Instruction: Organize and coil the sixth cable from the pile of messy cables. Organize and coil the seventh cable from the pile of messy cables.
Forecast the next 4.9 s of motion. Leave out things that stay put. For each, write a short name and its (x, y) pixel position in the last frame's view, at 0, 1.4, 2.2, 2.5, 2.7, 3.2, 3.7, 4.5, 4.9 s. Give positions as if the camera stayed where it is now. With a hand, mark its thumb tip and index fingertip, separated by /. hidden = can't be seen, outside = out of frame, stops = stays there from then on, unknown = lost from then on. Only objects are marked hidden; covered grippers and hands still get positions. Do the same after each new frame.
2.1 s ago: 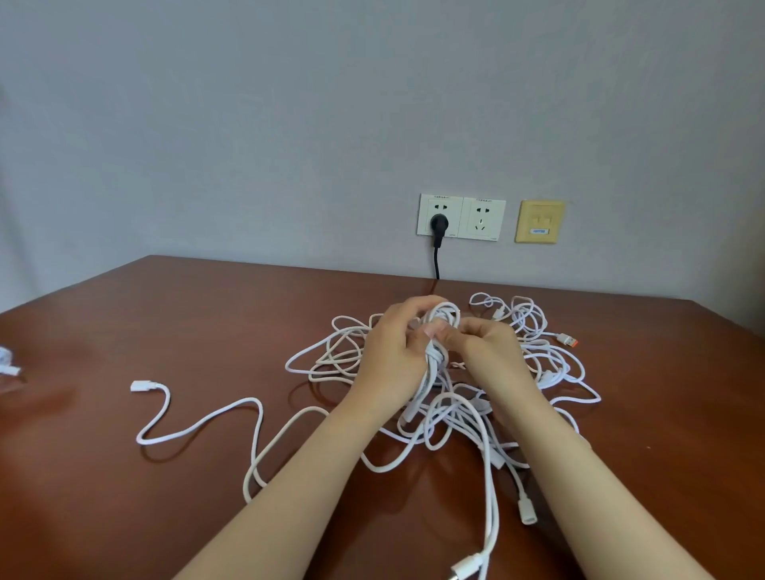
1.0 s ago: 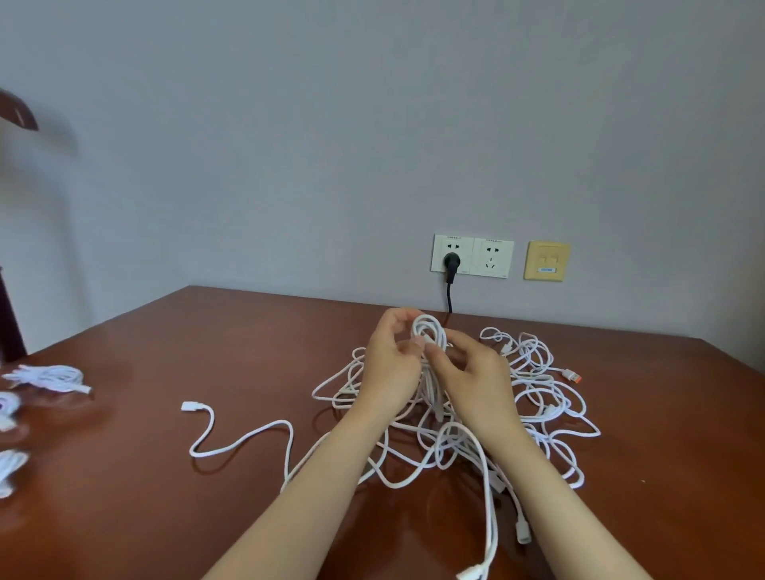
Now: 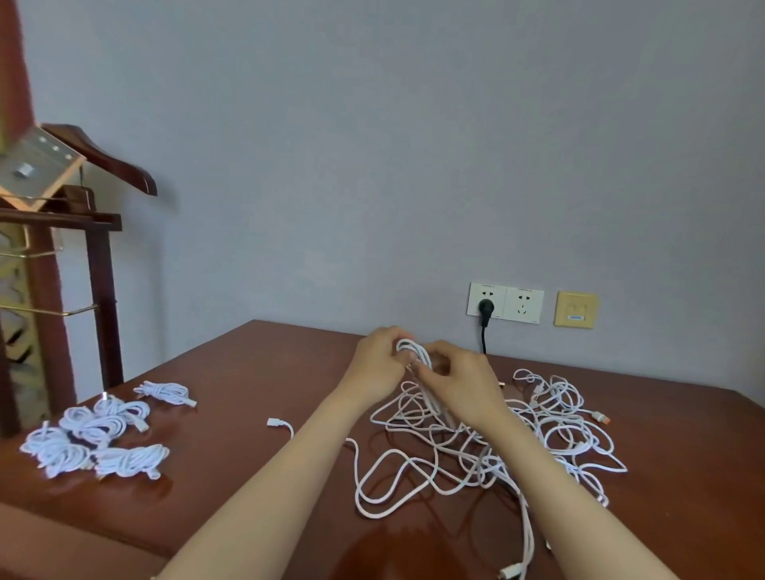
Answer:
coiled off-white cable: (417, 368) (194, 411) (189, 429) stops
long white charging cable: (355, 460) (355, 460) (348, 459) (339, 451) (342, 411) (402, 368) (447, 351) (454, 393) (466, 398)
left hand: (407, 351)/(416, 345) (153, 405)/(183, 400) (213, 409)/(255, 406) (286, 445)/(307, 432) (331, 428)/(323, 434) (395, 364)/(404, 389) (419, 324)/(436, 340) (436, 337)/(451, 357) (422, 351)/(438, 366)
right hand: (411, 361)/(411, 356) (198, 422)/(211, 410) (281, 446)/(286, 429) (338, 451)/(333, 446) (348, 416)/(342, 413) (400, 369)/(408, 383) (442, 381)/(438, 373) (456, 395)/(453, 395) (484, 384)/(489, 374)

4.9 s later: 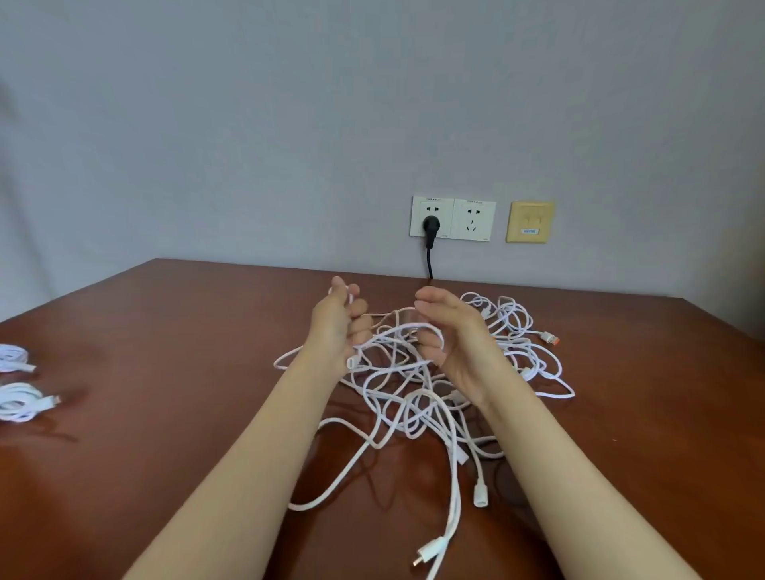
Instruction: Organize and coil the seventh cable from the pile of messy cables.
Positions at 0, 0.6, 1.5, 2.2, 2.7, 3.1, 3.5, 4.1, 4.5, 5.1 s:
long white charging cable: (388, 330) (375, 339) (355, 334) (406, 355) (397, 343) (389, 343) (401, 336) (411, 330) (402, 330) (377, 337)
left hand: (338, 276)/(355, 293) (362, 282)/(396, 286) (348, 305)/(357, 298) (424, 344)/(428, 368) (388, 331)/(392, 338) (385, 323)/(391, 331) (404, 311)/(409, 335) (415, 309)/(420, 341) (404, 304)/(417, 332) (372, 298)/(388, 317)
right hand: (409, 311)/(415, 298) (362, 346)/(390, 352) (404, 319)/(399, 336) (404, 321)/(411, 330) (398, 336)/(399, 317) (399, 331)/(402, 326) (408, 320)/(411, 324) (423, 314)/(415, 319) (404, 314)/(400, 345) (384, 350)/(384, 329)

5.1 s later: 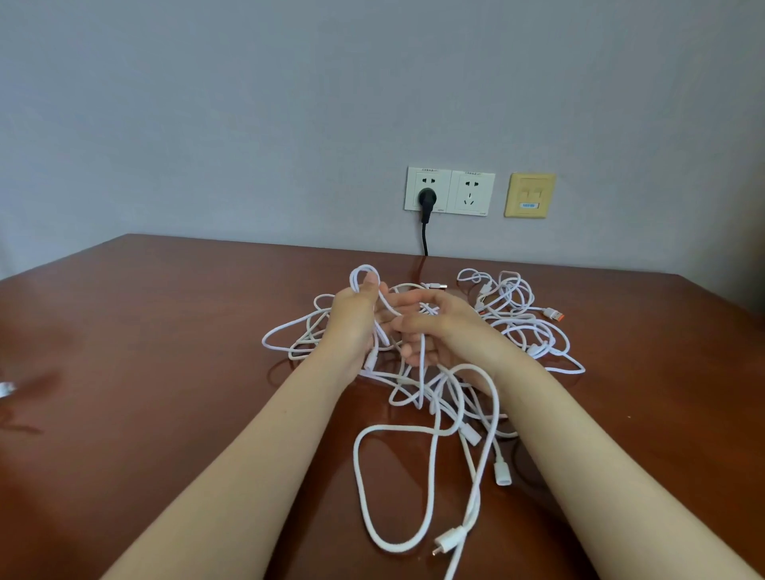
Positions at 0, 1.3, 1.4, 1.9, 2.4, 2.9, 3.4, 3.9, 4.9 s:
long white charging cable: (377, 313) (402, 336) (409, 333) (406, 333) (375, 305) (361, 299) (370, 290) (351, 306) (390, 325)
left hand: (371, 271)/(390, 290) (407, 251)/(434, 309) (426, 260)/(450, 316) (442, 295)/(419, 336) (378, 255)/(383, 291) (362, 255)/(377, 281) (371, 259)/(384, 290) (347, 261)/(362, 273) unknown
right hand: (387, 325)/(385, 303) (414, 293)/(409, 287) (421, 292)/(422, 280) (421, 276)/(431, 297) (407, 289)/(409, 300) (409, 294)/(402, 317) (402, 309)/(391, 338) (393, 314)/(397, 333) (388, 302)/(412, 288)

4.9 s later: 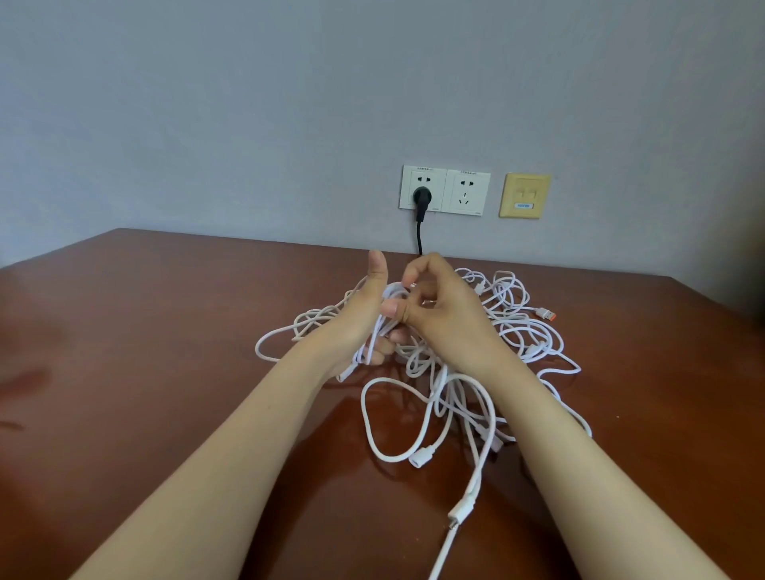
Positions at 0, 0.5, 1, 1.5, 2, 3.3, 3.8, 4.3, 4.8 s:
long white charging cable: (380, 323) (392, 328) (375, 311) (375, 297) (382, 295) (376, 302) (383, 317) (339, 299) (397, 307)
right hand: (378, 300)/(402, 286) (421, 264)/(427, 274) (402, 294)/(401, 298) (403, 294)/(392, 315) (386, 315)/(382, 303) (385, 330)/(389, 321) (375, 320)/(405, 296) (397, 295)/(395, 319) (423, 276)/(416, 294)

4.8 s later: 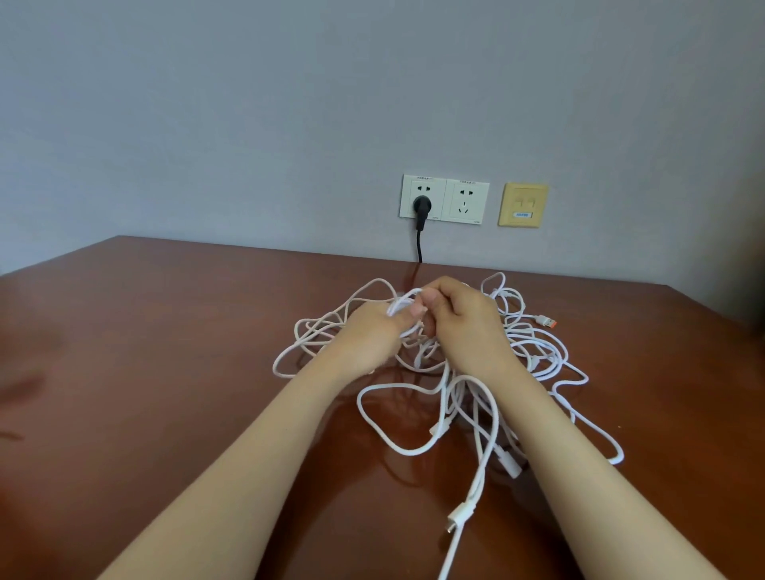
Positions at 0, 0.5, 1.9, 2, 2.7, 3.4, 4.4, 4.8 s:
long white charging cable: (399, 317) (345, 312) (348, 315) (373, 324) (392, 351) (343, 311) (349, 309) (300, 299)
left hand: (420, 298)/(405, 332) (337, 249)/(367, 258) (358, 253)/(367, 295) (376, 248)/(384, 310) (444, 336)/(433, 362) (346, 251)/(362, 273) (346, 258)/(365, 271) (278, 243)/(296, 255)
right hand: (426, 286)/(418, 304) (394, 303)/(405, 334) (379, 313)/(381, 324) (385, 306)/(382, 320) (409, 303)/(430, 329) (406, 313)/(425, 337) (379, 331)/(381, 344) (379, 328)/(401, 342)

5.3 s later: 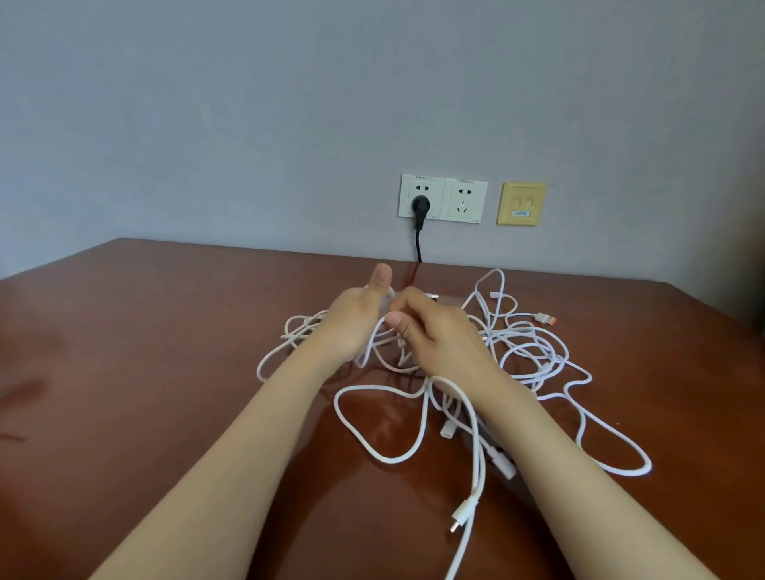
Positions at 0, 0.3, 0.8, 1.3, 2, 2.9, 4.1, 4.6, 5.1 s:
long white charging cable: (374, 328) (384, 343) (389, 341) (373, 308) (364, 312) (332, 303) (408, 335) (395, 338) (398, 338)
left hand: (385, 257)/(393, 315) (432, 275)/(402, 349) (438, 313)/(413, 336) (390, 267)/(396, 297) (383, 263)/(398, 289) (329, 245)/(342, 263) unknown
right hand: (383, 307)/(390, 323) (401, 317)/(408, 291) (419, 300)/(407, 306) (411, 303)/(404, 302) (409, 289)/(396, 296) (392, 307)/(377, 323) (428, 271)/(430, 298) (415, 286)/(399, 276) (397, 291)/(380, 303)

